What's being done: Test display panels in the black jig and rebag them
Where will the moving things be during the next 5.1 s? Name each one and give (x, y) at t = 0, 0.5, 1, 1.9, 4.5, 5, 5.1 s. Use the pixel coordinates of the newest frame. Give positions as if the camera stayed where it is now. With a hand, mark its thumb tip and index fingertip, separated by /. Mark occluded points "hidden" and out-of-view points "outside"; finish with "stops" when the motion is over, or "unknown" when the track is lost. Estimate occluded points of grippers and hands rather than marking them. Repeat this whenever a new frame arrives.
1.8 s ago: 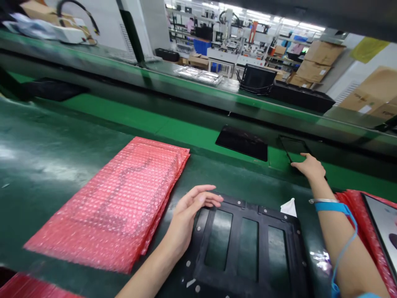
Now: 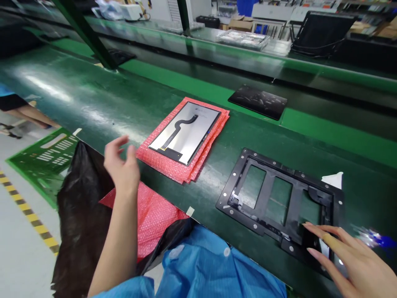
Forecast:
black display panel with silver back: (184, 132) (185, 131) (232, 173) (226, 175) (309, 214) (295, 207) (293, 206)
left hand: (139, 144)/(137, 135) (170, 126)/(163, 128) (214, 177)/(196, 163) (211, 163)/(208, 149) unknown
right hand: (313, 253)/(304, 227) (327, 250)/(318, 229) (304, 208)/(294, 202) (382, 235)/(379, 238) (342, 216)/(340, 206) unknown

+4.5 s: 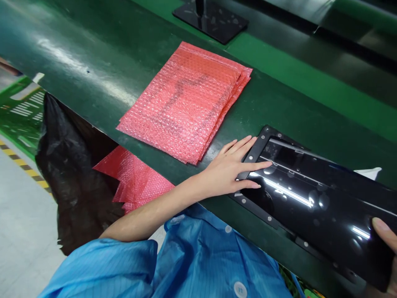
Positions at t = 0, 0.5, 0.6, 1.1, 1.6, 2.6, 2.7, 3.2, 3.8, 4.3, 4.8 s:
black display panel with silver back: (326, 207) (323, 204) (321, 203) (290, 189) (285, 182) (328, 190) (330, 190) (338, 164) (341, 154) (390, 138) (330, 64)

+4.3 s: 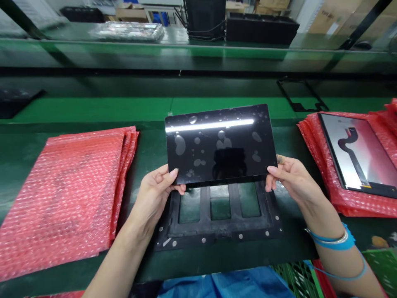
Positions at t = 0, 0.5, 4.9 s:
black display panel with silver back: (220, 145) (186, 113) (83, 107)
left hand: (187, 171)/(182, 176) (140, 165)/(143, 153) (85, 243)/(68, 228)
right hand: (265, 168)/(267, 172) (217, 115)/(226, 120) (248, 209)/(245, 211)

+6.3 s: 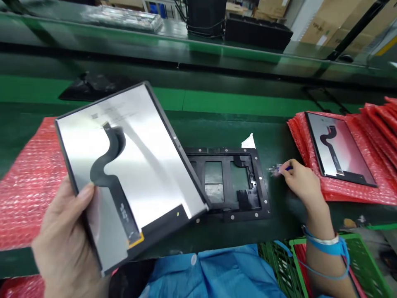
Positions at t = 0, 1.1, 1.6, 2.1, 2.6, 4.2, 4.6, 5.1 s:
black display panel with silver back: (130, 174) (147, 181) (196, 188) (231, 193) (227, 194) (212, 190) (212, 183) (217, 186)
left hand: (108, 183)/(103, 160) (135, 188)/(121, 167) (160, 195)/(166, 158) (172, 205)/(164, 171) (177, 205)/(172, 174) (201, 206)/(199, 185) (263, 226)/(259, 208) (225, 161)/(222, 152)
right hand: (284, 169)/(285, 172) (257, 206)/(257, 194) unknown

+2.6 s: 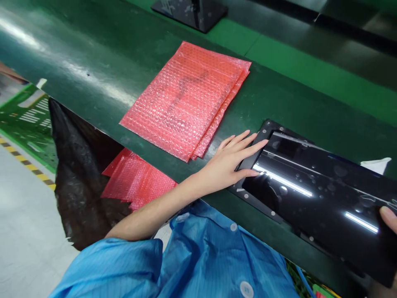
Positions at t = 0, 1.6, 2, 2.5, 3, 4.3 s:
black display panel with silver back: (323, 203) (307, 186) (290, 175) (310, 185) (326, 183) (310, 23)
left hand: (260, 176)/(267, 142) (285, 194)/(290, 171) (346, 264)/(341, 238) (342, 165)/(339, 152) (324, 110)/(294, 115) (273, 94)/(291, 105)
right hand: (374, 204)/(378, 194) (392, 179)/(390, 206) (348, 170)/(376, 190) (377, 166)/(379, 182) unknown

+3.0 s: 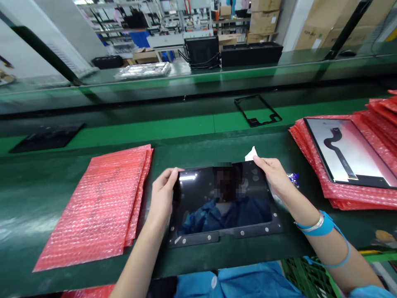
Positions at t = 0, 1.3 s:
black display panel with silver back: (222, 197) (173, 116)
left hand: (181, 167)/(180, 172) (161, 169)/(175, 168)

